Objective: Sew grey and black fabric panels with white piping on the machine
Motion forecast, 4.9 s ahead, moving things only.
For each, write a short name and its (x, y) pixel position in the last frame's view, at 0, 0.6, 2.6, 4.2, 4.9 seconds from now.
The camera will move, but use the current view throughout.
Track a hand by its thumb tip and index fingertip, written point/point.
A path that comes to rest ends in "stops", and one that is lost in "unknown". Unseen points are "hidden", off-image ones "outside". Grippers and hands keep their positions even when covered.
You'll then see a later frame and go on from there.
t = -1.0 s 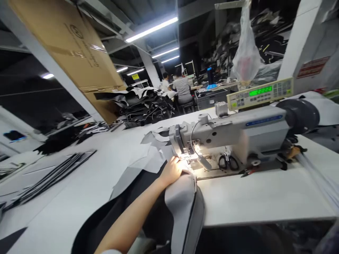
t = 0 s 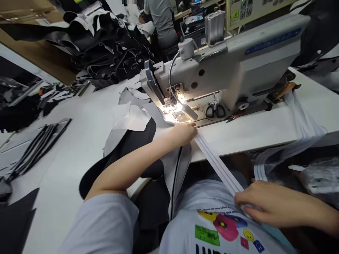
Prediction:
grey and black sewn fabric cover: (146, 152) (137, 147) (137, 145) (136, 129) (135, 132)
white piping strip: (220, 168) (196, 152) (197, 153) hidden (196, 150)
left hand: (189, 132)/(193, 134) (177, 135)/(173, 131) (174, 131)/(178, 128) (167, 134)/(170, 134) (177, 135)/(179, 132)
right hand: (247, 207)/(247, 209) (185, 131)/(180, 124) (178, 123)/(176, 121) unknown

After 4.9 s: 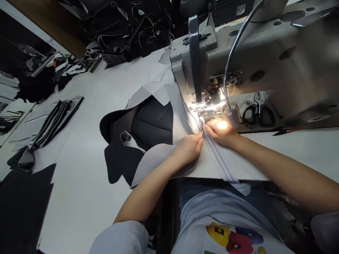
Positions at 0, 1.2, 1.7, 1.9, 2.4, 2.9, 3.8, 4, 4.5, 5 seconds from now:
grey and black sewn fabric cover: (151, 131) (150, 124) (149, 137) (151, 137) (149, 134) (149, 132) (150, 126) stops
white piping strip: (220, 159) (220, 161) (232, 178) (228, 170) (216, 148) (219, 161) (215, 162) (216, 164) (222, 165) (222, 160)
left hand: (201, 141)/(203, 135) (177, 146)/(183, 132) (191, 163)/(200, 143) (198, 165)/(204, 143) (198, 154)/(200, 137) (199, 149)/(200, 134) (200, 146)/(200, 129) (201, 138)/(200, 122) (190, 153)/(196, 134) (202, 159)/(205, 136)
right hand: (205, 125)/(207, 130) (209, 131)/(205, 135) (191, 157)/(195, 158) unknown

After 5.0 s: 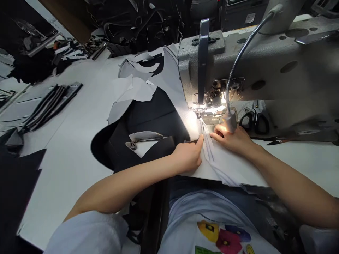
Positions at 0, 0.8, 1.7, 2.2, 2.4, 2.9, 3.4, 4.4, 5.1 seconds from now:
grey and black sewn fabric cover: (148, 121) (148, 122) (146, 114) (146, 111) (145, 110) (145, 109) (145, 109) (144, 103) (144, 103)
white piping strip: (216, 162) (214, 163) (216, 163) (222, 162) (222, 162) (205, 149) (208, 169) (214, 162) (224, 161)
black-handled scissors: (254, 120) (254, 120) (254, 120) (254, 120) (254, 120) (254, 120) (254, 120) (254, 120) (252, 128)
left hand: (197, 160)/(202, 138) (196, 158)/(198, 149) (193, 145)/(197, 136) (193, 142)/(197, 137) (191, 142)/(197, 137) (192, 142)/(196, 140) (193, 141)/(197, 138) (193, 124)/(195, 124) (193, 125)/(196, 125)
right hand: (211, 135)/(218, 138) (211, 127)/(208, 127) (204, 130)/(201, 130) (203, 128)/(204, 129) (205, 126)/(204, 128) (209, 169)/(210, 174) (202, 128)/(204, 130) (201, 130)/(199, 123) (233, 133)/(235, 130)

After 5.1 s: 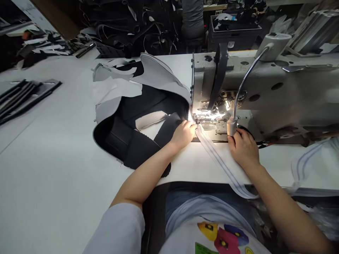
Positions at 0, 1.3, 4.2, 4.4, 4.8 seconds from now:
grey and black sewn fabric cover: (144, 106) (136, 118) (9, 168) stops
white piping strip: (222, 164) (210, 171) hidden hidden hidden
black-handled scissors: (245, 133) (209, 158) hidden hidden hidden
left hand: (193, 129)/(195, 129) (189, 140)/(191, 141) unknown
right hand: (230, 137)/(230, 134) (208, 158)/(204, 147) unknown

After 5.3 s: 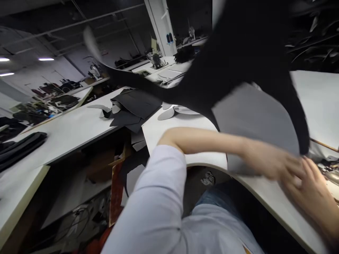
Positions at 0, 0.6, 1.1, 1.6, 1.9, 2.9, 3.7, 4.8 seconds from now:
grey and black sewn fabric cover: (180, 107) (210, 85) (242, 81) (250, 107) (259, 134) (236, 124) (221, 131) (275, 132)
black panel with grey patch: (254, 99) (277, 121) (286, 131) (238, 147) (213, 195) (254, 167) (256, 152) (268, 181)
left hand: (271, 145)/(268, 154) (213, 116)/(217, 112) (256, 129)/(252, 128) unknown

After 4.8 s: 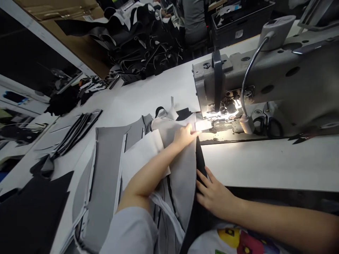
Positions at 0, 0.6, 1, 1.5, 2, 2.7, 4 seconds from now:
grey and black sewn fabric cover: (140, 173) (144, 172) (151, 174) (153, 173) (154, 171) (156, 174) (159, 170)
black panel with grey patch: (200, 166) (203, 159) (214, 164) (216, 165) (215, 164) (216, 175) (217, 179)
left hand: (197, 132)/(191, 130) (195, 128)/(196, 120) (208, 134)/(210, 129) (210, 133)/(214, 130) (209, 130)/(213, 130) (213, 141)/(211, 132) (213, 143)/(213, 128)
right hand: (197, 199)/(192, 193) (203, 181)/(195, 175) (208, 186)/(205, 182) (213, 189)/(211, 189) (213, 187)/(208, 186) (212, 213)/(204, 206) (215, 185)/(212, 184)

